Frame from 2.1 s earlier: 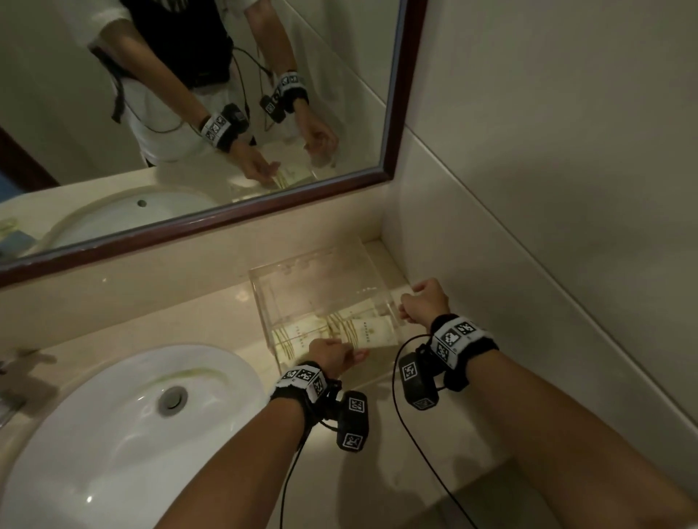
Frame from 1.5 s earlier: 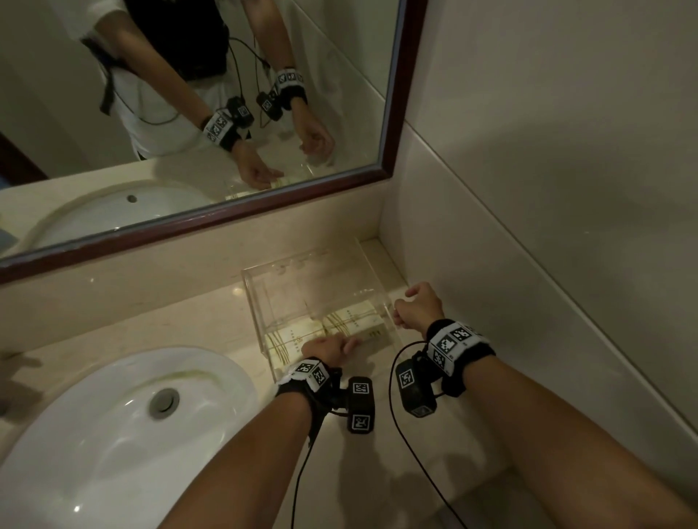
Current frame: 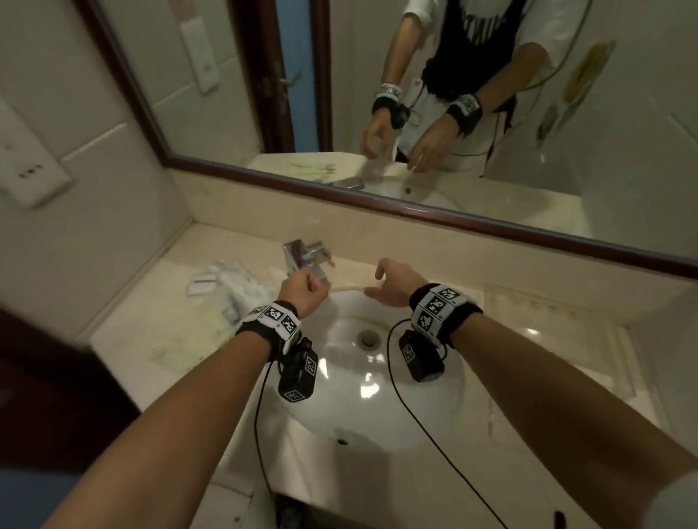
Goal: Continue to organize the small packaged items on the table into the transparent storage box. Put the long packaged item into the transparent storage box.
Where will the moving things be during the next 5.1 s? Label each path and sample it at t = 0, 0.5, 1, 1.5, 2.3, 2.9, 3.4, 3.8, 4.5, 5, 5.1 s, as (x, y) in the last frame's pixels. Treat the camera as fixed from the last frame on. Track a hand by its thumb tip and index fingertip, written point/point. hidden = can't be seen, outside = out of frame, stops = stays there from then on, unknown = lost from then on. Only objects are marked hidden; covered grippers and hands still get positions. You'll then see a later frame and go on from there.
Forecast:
narrow cream packet: hidden hidden (185, 338) (185, 338) (221, 305) (233, 300) (299, 261) (441, 272) (572, 354) (547, 401) (539, 399)
flat cream rectangular packet: hidden hidden (166, 356) (166, 356) (188, 353) (188, 340) (249, 264) (374, 266) (514, 306) (512, 321) (511, 321)
left hand: (327, 288)/(320, 288) (197, 333)/(192, 335) (160, 366)/(154, 364) (150, 376)/(147, 375) (208, 349)/(166, 353) (185, 356)/(177, 354) (245, 277)/(234, 288) (366, 278)/(369, 287) (500, 316)/(504, 325) (497, 331)/(498, 337) (496, 331)/(497, 337)
right hand: (366, 289)/(379, 279) (251, 316)/(266, 307) (190, 364)/(205, 347) (187, 372)/(193, 352) (224, 318)/(230, 315) (231, 313)/(241, 312) (302, 271)/(300, 274) (448, 289)/(444, 286) (600, 370)/(612, 368) (576, 414)/(587, 422) (569, 413)/(577, 417)

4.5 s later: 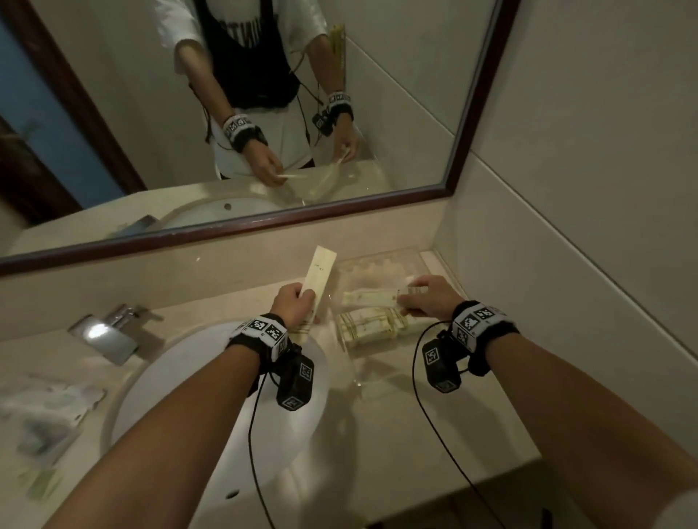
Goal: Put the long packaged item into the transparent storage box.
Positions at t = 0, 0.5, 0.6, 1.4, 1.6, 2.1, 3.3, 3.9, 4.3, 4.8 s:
narrow cream packet: (380, 297) (386, 342) (384, 343) (392, 346) (392, 346) hidden hidden hidden hidden hidden
flat cream rectangular packet: (316, 281) (328, 292) (329, 292) (359, 302) (366, 305) (403, 326) (409, 331) (389, 339) stops
left hand: (312, 295)/(318, 301) (319, 308)/(324, 313) (319, 308)/(324, 313) (353, 332)/(346, 316) (353, 327)/(349, 318) (386, 346)/(380, 326) (388, 349)/(377, 338) (342, 316)/(325, 310) (245, 329)/(228, 325) (49, 423)/(28, 429)
right hand: (398, 300)/(405, 294) (406, 341)/(416, 343) (404, 343)/(412, 342) (422, 343)/(422, 340) (428, 336)/(426, 336) (437, 308)/(435, 309) (433, 299)/(430, 301) (378, 296)/(385, 297) (283, 309)/(294, 295) (107, 375)/(131, 359)

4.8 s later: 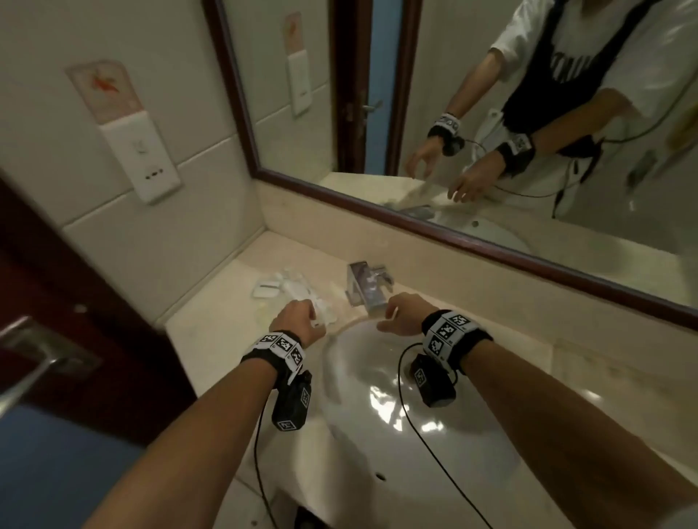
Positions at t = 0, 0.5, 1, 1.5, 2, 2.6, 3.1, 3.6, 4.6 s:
pale yellow translucent packet: (274, 339) (274, 339) (274, 339) (275, 342) (251, 304) (370, 309) (542, 379) (633, 453) (614, 476)
long white wrapped packet: (309, 292) (309, 292) (309, 292) (310, 291) (312, 268) (411, 250) (607, 335) outside outside
left hand: (327, 326)/(315, 321) (252, 338)/(241, 332) (273, 334)/(266, 318) (279, 330)/(268, 318) (244, 319)/(247, 298) (369, 314)/(369, 314) (542, 388)/(540, 387) (617, 453)/(612, 448) (625, 497)/(627, 473)
right hand: (378, 323)/(389, 320) (292, 325)/(308, 321) (292, 307)/(310, 295) (319, 315)/(326, 309) (316, 296)/(322, 293) (412, 291)/(418, 287) (607, 389)/(620, 391) outside outside

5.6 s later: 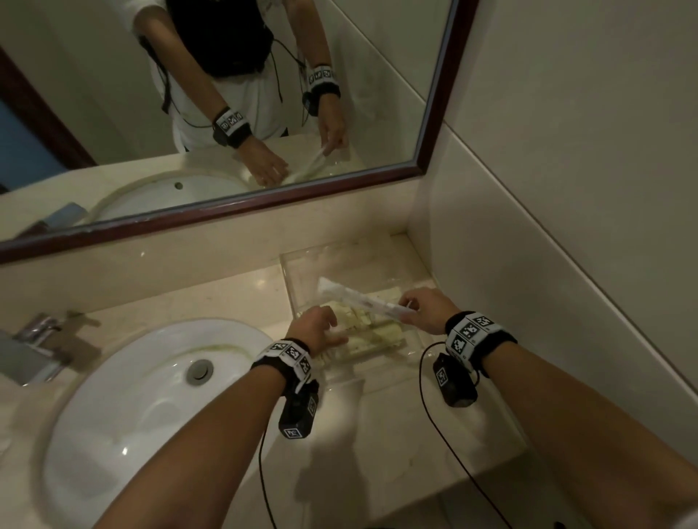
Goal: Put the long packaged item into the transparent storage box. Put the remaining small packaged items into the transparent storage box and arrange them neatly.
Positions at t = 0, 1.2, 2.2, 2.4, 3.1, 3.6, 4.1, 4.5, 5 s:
long white wrapped packet: (368, 302) (359, 366) stops
left hand: (348, 338)/(334, 327) (316, 342)/(304, 343) (231, 352)/(225, 355) (171, 370)/(163, 374) outside outside outside outside outside
right hand: (393, 313)/(401, 316) (394, 343)/(395, 340) (315, 330)/(318, 329) (255, 332)/(259, 330) outside/(13, 411) outside outside/(1, 433) outside outside

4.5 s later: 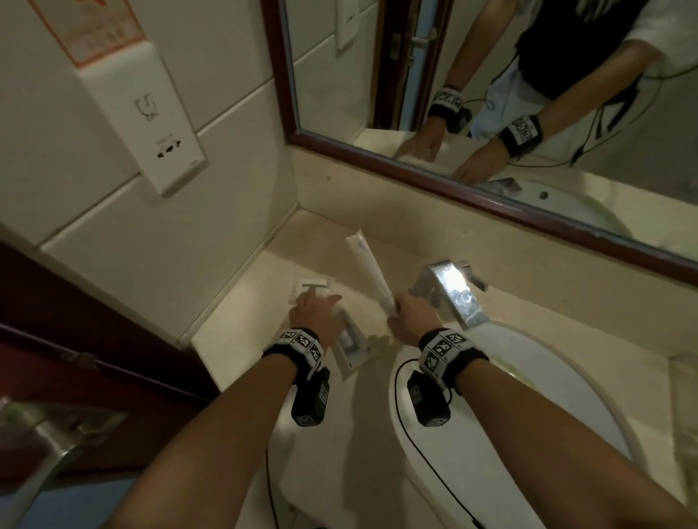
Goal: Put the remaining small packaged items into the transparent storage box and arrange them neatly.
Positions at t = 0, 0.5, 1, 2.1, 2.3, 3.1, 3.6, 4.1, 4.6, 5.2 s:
long white wrapped packet: (372, 274) (384, 267) (379, 268) (457, 246) (539, 270) outside outside outside outside outside
small clear cotton swab packet: (312, 288) (312, 288) (308, 282) (406, 264) (480, 281) outside outside outside outside outside
left hand: (340, 319)/(339, 297) (329, 311)/(310, 303) (313, 305)/(304, 291) (392, 257)/(391, 266) (464, 272)/(462, 279) outside outside outside outside outside
right hand: (392, 318)/(395, 311) (398, 314)/(399, 305) (395, 314)/(394, 306) (467, 298)/(470, 305) (564, 330)/(564, 338) outside outside outside outside outside

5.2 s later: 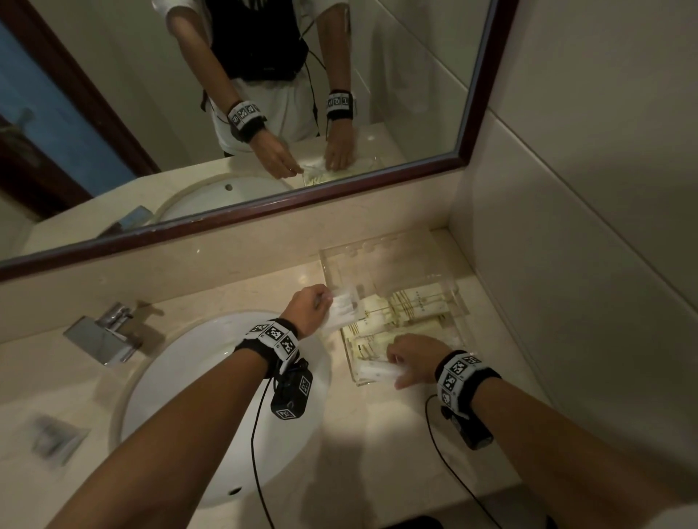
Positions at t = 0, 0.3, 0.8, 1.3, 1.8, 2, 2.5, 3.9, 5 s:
small clear cotton swab packet: (342, 307) (344, 309) (337, 313) (366, 318) (377, 334) (376, 329) (377, 332) (370, 321) hidden
left hand: (331, 296)/(330, 306) (331, 299)/(332, 307) (324, 303)/(324, 313) (355, 317)/(353, 319) (364, 325)/(363, 322) (364, 326)/(358, 325) (377, 352)/(363, 323) (337, 315)/(319, 311) (15, 467)/(6, 472)
right hand: (396, 386)/(396, 365) (402, 381)/(402, 373) (396, 369)/(381, 353) (418, 306)/(413, 301) (428, 308)/(420, 307) (423, 309)/(416, 308) (414, 311)/(408, 312) (379, 301)/(377, 298) (94, 406)/(95, 402)

